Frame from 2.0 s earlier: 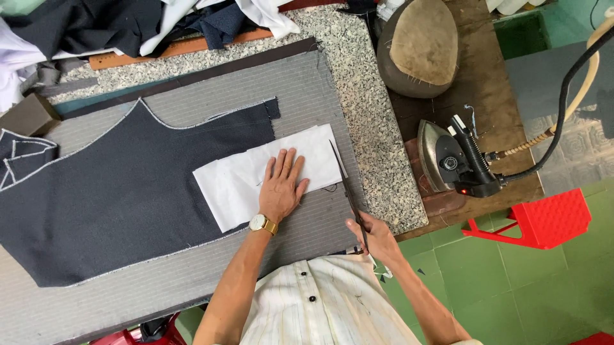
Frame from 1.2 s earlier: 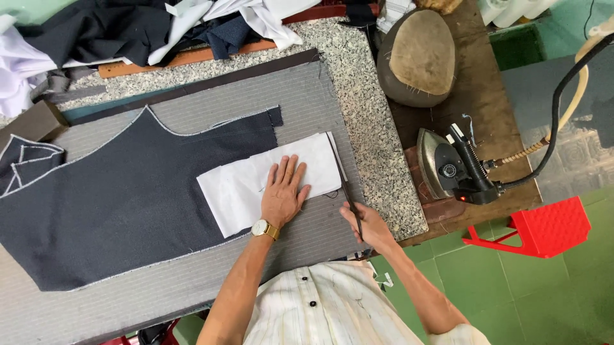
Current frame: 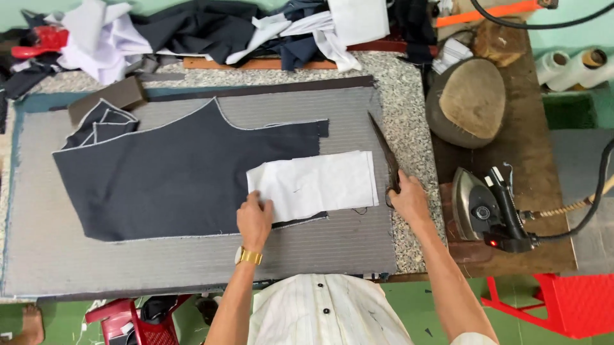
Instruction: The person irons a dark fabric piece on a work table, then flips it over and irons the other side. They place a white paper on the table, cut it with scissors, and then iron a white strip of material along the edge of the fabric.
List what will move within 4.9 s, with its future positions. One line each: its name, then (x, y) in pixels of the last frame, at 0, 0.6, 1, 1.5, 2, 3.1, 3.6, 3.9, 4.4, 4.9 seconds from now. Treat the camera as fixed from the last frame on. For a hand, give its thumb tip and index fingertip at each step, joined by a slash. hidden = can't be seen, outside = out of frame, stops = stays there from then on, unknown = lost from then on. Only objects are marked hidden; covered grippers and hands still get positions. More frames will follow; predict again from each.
folded white sheet: (311, 186) (314, 185) (289, 207) (253, 221) (225, 173) hidden hidden hidden (186, 52) (186, 52)
narrow white strip: (373, 178) (373, 178) (373, 178) (373, 178) (373, 178) (373, 178) (373, 178) (373, 178) (373, 170) (384, 164)
left hand: (270, 202)/(257, 195) (279, 200)/(280, 197) (265, 209)/(266, 199) (226, 210)/(242, 197) (201, 164)/(202, 174) unknown
right hand: (392, 190)/(402, 172) (343, 193)/(348, 176) (294, 202)/(291, 195) (243, 205)/(238, 193) (241, 190)/(244, 169) (265, 190)/(267, 171) (297, 182)/(294, 170) (384, 179)/(384, 170) (365, 176)/(377, 177) (388, 170)/(386, 167)

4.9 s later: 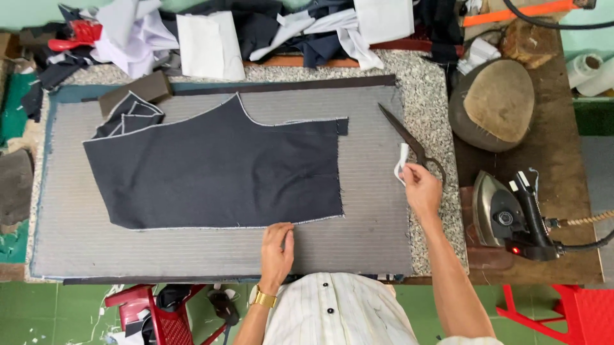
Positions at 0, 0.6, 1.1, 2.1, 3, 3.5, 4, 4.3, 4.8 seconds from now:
narrow white strip: (401, 163) (350, 195) (345, 203) (406, 202) (318, 223) (308, 213) stops
narrow white strip: hidden hidden hidden (378, 166) (368, 156) stops
left hand: (288, 233)/(293, 228) (310, 218)/(309, 202) (346, 211)/(345, 201) (374, 169)/(370, 164) (300, 229)/(302, 232) (281, 217)/(277, 217) (287, 239)/(285, 222) (303, 237)/(299, 216) (301, 237)/(293, 215)
right hand: (405, 169)/(403, 166) (360, 195)/(354, 189) (355, 204)/(349, 198) (415, 201)/(413, 195) (334, 223)/(334, 220) (331, 212)/(332, 204) (339, 220)/(335, 210) (335, 221)/(331, 210) (329, 225)/(324, 210)

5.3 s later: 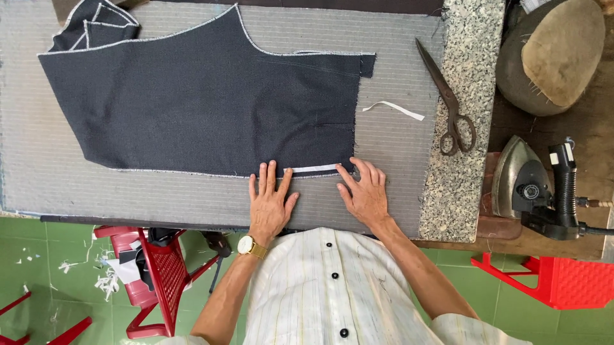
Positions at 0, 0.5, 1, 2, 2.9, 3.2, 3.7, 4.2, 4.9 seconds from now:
steam iron: (534, 190) (534, 190) (534, 190) (534, 190) (537, 207) (502, 226) (376, 181) (389, 179) (364, 178)
left hand: (298, 194)/(290, 169) (300, 194)/(293, 170) (314, 197)/(304, 171) (291, 194)/(278, 171) (247, 198)/(232, 181) (251, 202)/(237, 183) (305, 194)/(298, 170) stops
right hand: (339, 185)/(336, 168) (339, 185)/(336, 167) (339, 184)/(336, 166) (392, 167)/(394, 153) (543, 185)/(557, 190) (499, 203)/(515, 196) (345, 191)/(366, 181) (361, 188)/(379, 181) (335, 188)/(353, 179)

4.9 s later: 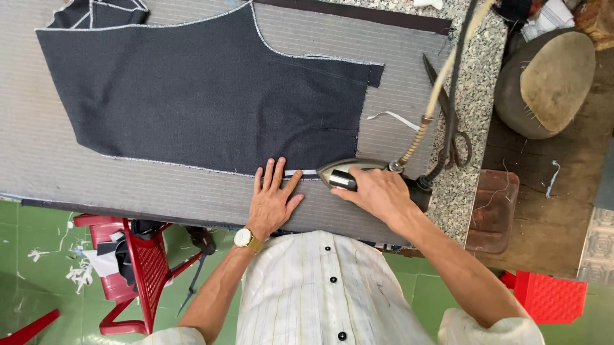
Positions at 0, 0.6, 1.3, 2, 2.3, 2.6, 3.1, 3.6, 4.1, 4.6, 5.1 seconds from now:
steam iron: (366, 183) (368, 182) (374, 185) (375, 189) (380, 191) (380, 192) (376, 192) (337, 180) (307, 172) (374, 187) (407, 203)
left hand: (303, 196)/(301, 171) (294, 200)/(290, 174) (294, 197)/(291, 173) (291, 193)/(287, 169) (293, 197)/(290, 173) (292, 196)/(290, 172) (292, 197)/(290, 171) (290, 196)/(285, 170) (240, 181)/(229, 162) stops
right hand: (338, 191)/(356, 184) (342, 190)/(361, 186) (351, 190)/(369, 186) (352, 196)/(369, 189) (357, 197)/(374, 191) (359, 197)/(375, 192) (353, 197)/(371, 191) (310, 192)/(325, 181) (277, 188)/(292, 176) (345, 191)/(362, 185) (385, 198)/(404, 198)

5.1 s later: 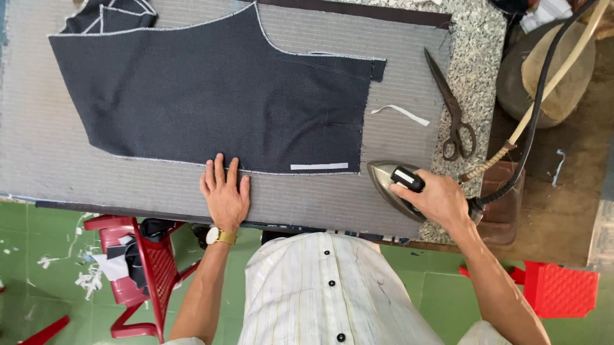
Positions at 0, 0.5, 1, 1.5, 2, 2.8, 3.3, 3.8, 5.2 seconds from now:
steam iron: (415, 192) (323, 172) (317, 165) (381, 183) (401, 184) (406, 190) (354, 179) (308, 166) (360, 177)
dark rectangular block: hidden outside outside outside outside (184, 147) stops
left hand: (247, 176)/(236, 160) (241, 179)/(234, 161) (197, 133)/(190, 117) (151, 5)/outside outside (205, 156)/(185, 127) stops
right hand: (393, 189)/(412, 188) (280, 184)/(303, 175) (278, 177)/(299, 169) (358, 172)/(377, 182) (383, 173)/(398, 180) (385, 177)/(405, 183) (317, 185)/(339, 180) (269, 182)/(290, 173) (325, 188)/(347, 178)

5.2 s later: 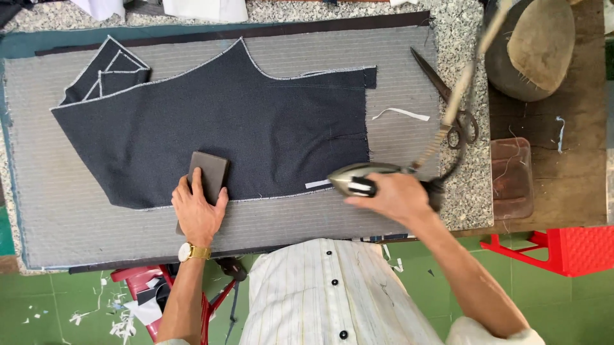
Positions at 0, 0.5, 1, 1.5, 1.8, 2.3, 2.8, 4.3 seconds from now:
steam iron: (378, 186) (321, 182) (357, 177) (327, 185) (312, 188) (314, 189) (345, 185) (385, 181)
dark rectangular block: (203, 191) (203, 190) (202, 191) (203, 190) (206, 192) (208, 194) (210, 192) (264, 168)
left hand: (225, 189)/(197, 170) (225, 188)/(197, 169) (225, 187)/(197, 169) (225, 186)/(197, 167) (226, 186)/(197, 167) (226, 188)/(196, 168) (227, 187)/(197, 169) (376, 114)/(367, 108)
right hand: (347, 203)/(365, 188) (283, 210)/(302, 195) (328, 200)/(344, 190) (285, 215)/(310, 200) (271, 224)/(288, 199) (277, 219)/(292, 200) (308, 212)/(322, 197) (342, 199)/(363, 192)

